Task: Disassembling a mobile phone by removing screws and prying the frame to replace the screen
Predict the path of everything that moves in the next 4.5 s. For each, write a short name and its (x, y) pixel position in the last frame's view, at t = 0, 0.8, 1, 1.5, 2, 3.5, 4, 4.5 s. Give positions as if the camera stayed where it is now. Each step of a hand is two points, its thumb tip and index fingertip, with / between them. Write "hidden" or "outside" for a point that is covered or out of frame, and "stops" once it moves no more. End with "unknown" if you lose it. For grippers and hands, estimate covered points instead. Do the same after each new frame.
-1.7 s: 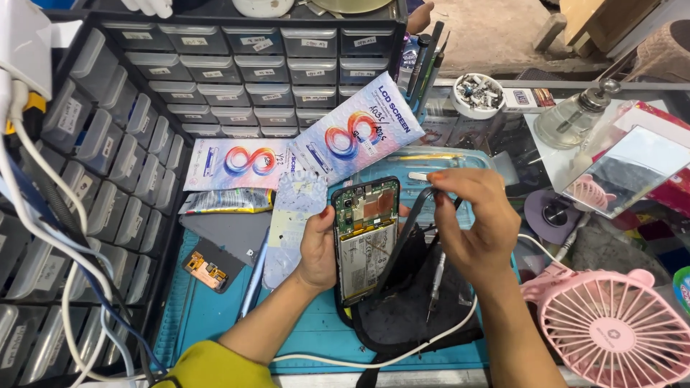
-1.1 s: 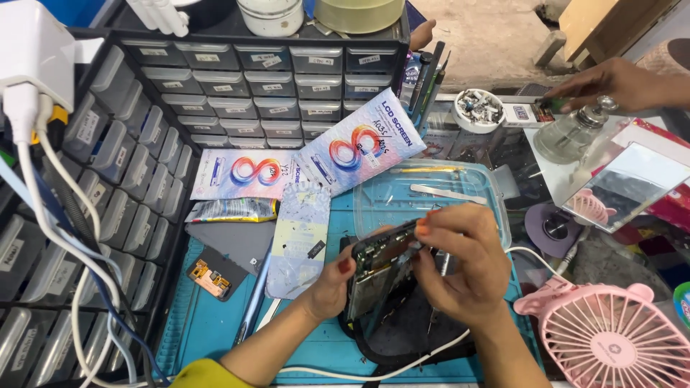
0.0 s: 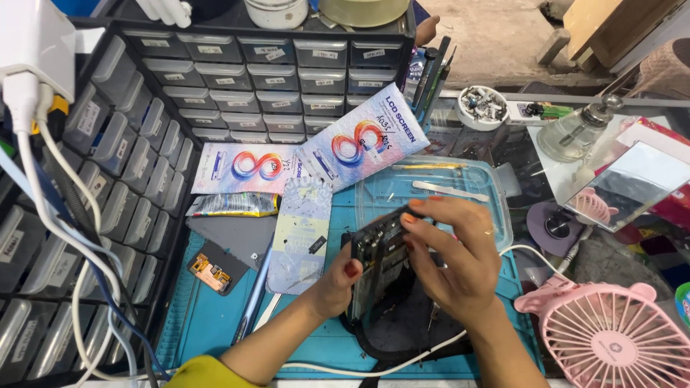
opened smartphone: (379, 267) (365, 259) (366, 260) (363, 245) (356, 244) (368, 246) stops
black phone housing frame: (388, 267) (377, 257) (377, 258) (374, 254) (455, 247) (476, 276) stops
left hand: (366, 265)/(385, 224) (354, 240)/(385, 232) (349, 237)/(383, 231) (332, 219)/(372, 206) (322, 201)/(378, 196) (338, 197)/(382, 197) stops
right hand: (412, 232)/(409, 223) (385, 249)/(376, 244) (383, 247)/(378, 243) (401, 218)/(410, 201) (447, 193)/(459, 177) (444, 217)/(436, 194) stops

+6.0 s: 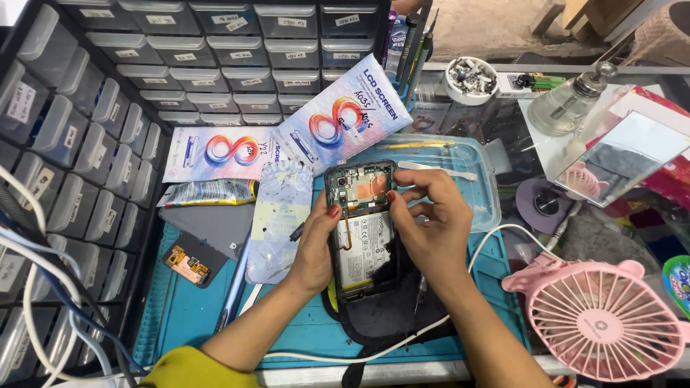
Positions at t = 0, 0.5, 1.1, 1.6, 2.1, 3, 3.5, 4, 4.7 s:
left hand: (348, 213)/(353, 173) (337, 207)/(346, 180) (325, 201)/(337, 182) (319, 205)/(330, 188) (325, 203)/(345, 178) (358, 228)/(360, 184) (356, 241)/(358, 193) (362, 252)/(362, 197) (338, 209)/(339, 177)
right hand: (394, 192)/(400, 176) (385, 211)/(387, 192) (368, 215)/(367, 214) (368, 214)/(365, 217) (370, 211)/(366, 213) (370, 212)/(365, 210) (374, 212)/(369, 216) (373, 215)/(370, 224) (428, 203)/(418, 184)

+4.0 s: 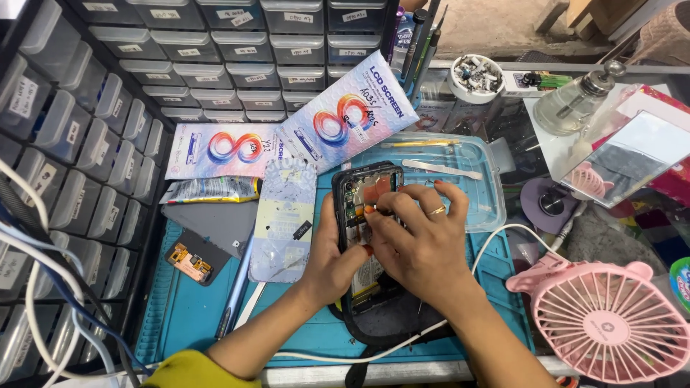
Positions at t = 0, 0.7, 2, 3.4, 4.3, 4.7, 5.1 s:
LCD screen packet marked A03S/A02S: (346, 114) (346, 114) (347, 114) (356, 119) (344, 120) (327, 104) (325, 93)
left hand: (366, 250)/(366, 194) (342, 206)/(342, 174) (346, 204)/(350, 183) (356, 210)/(354, 185) stops
right hand: (377, 213)/(374, 222) (432, 200)/(422, 182) (378, 125)/(383, 125) (384, 130)/(387, 70) (374, 116)/(355, 64) (343, 72)/(351, 49) (344, 59)/(355, 39)

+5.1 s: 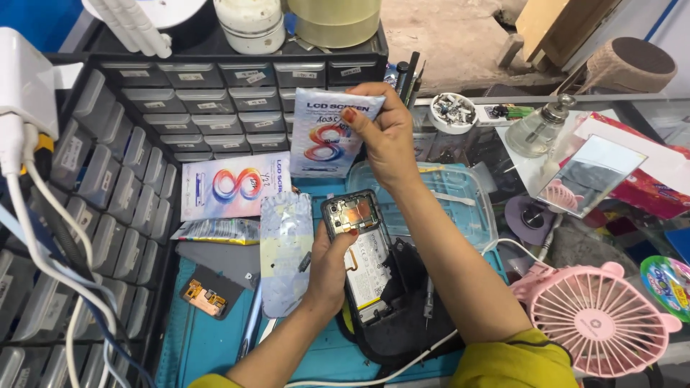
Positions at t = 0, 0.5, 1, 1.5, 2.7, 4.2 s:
black phone housing frame: (367, 258) (366, 257) (366, 258) (364, 258) (362, 257) (390, 277)
LCD screen packet marked A03S/A02S: (331, 135) (335, 128) (315, 155) stops
left hand: (358, 237)/(353, 215) (358, 233)/(352, 215) (359, 234)/(352, 214) (357, 234)/(352, 213) (316, 219)/(342, 207) (341, 247)/(357, 235)
right hand: (345, 107)/(353, 91) (350, 113)/(360, 99) (324, 122)/(327, 106) (335, 151)/(351, 111) (425, 220)/(419, 206) (393, 220)/(412, 198)

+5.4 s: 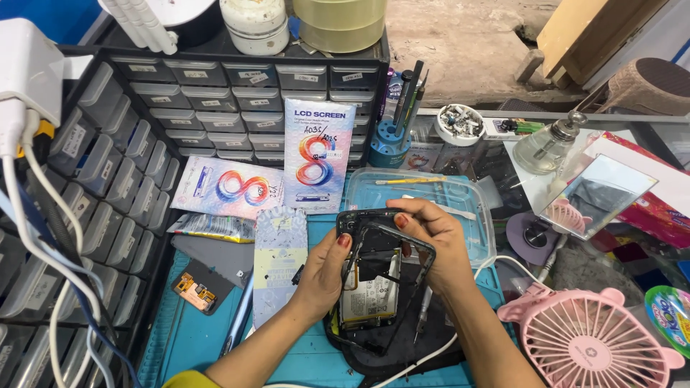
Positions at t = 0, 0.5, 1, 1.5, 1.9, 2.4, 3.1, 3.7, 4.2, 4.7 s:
opened smartphone: (369, 273) (368, 269) (365, 266) (369, 267) (371, 267) (367, 268) (373, 278) (375, 272) (353, 227) (363, 260)
black phone housing frame: (383, 287) (378, 284) (370, 277) (369, 267) (371, 267) (367, 268) (373, 278) (375, 272) (353, 227) (363, 258)
left hand: (347, 238)/(369, 218) (344, 231)/(364, 215) (341, 230)/(365, 221) (350, 238)/(369, 209) (338, 242)/(358, 228) (334, 229)/(344, 265) (337, 235)/(359, 244) (331, 229)/(352, 226) (307, 205)/(320, 207) (306, 214)/(330, 202)
right hand: (397, 216)/(390, 205) (415, 206)/(395, 202) (394, 229)/(401, 219) (374, 210)/(375, 195) (393, 208)/(390, 203) (402, 205)/(378, 219) (402, 225)/(393, 246) (399, 212)/(377, 211) (328, 292)/(349, 219) (375, 280)/(349, 242)

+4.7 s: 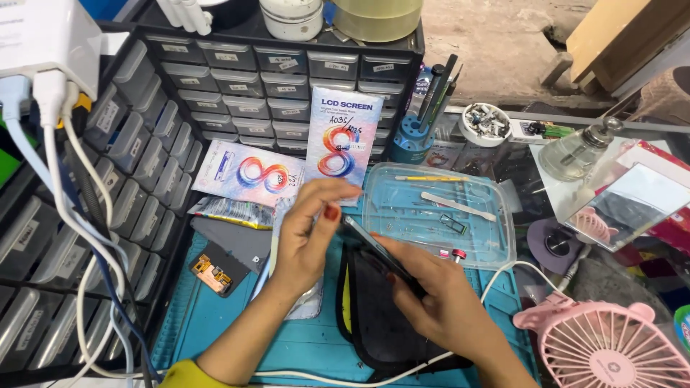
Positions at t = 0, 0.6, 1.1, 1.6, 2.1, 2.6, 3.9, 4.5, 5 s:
opened smartphone: (385, 257) (383, 260) (377, 257) (376, 262) (379, 263) (366, 225) (413, 241) (345, 203) (373, 224)
black phone housing frame: (385, 254) (389, 250) (384, 249) (384, 253) (384, 252) (368, 215) (414, 237) (345, 203) (373, 224)
left hand: (333, 206)/(356, 195) (369, 226)/(380, 226) (369, 226)/(381, 229) (352, 222)/(377, 213) (357, 213)/(369, 213) (296, 177)/(307, 172) (375, 246)/(385, 233) (299, 198)/(312, 189) (332, 208)/(348, 203)
right hand: (395, 277)/(372, 238) (385, 258)/(389, 239) (384, 256)/(387, 239) (390, 272)/(389, 232) (404, 269)/(403, 269) (438, 249)/(428, 219) (456, 255)/(471, 194) (387, 274)/(386, 272) (443, 216)/(441, 183)

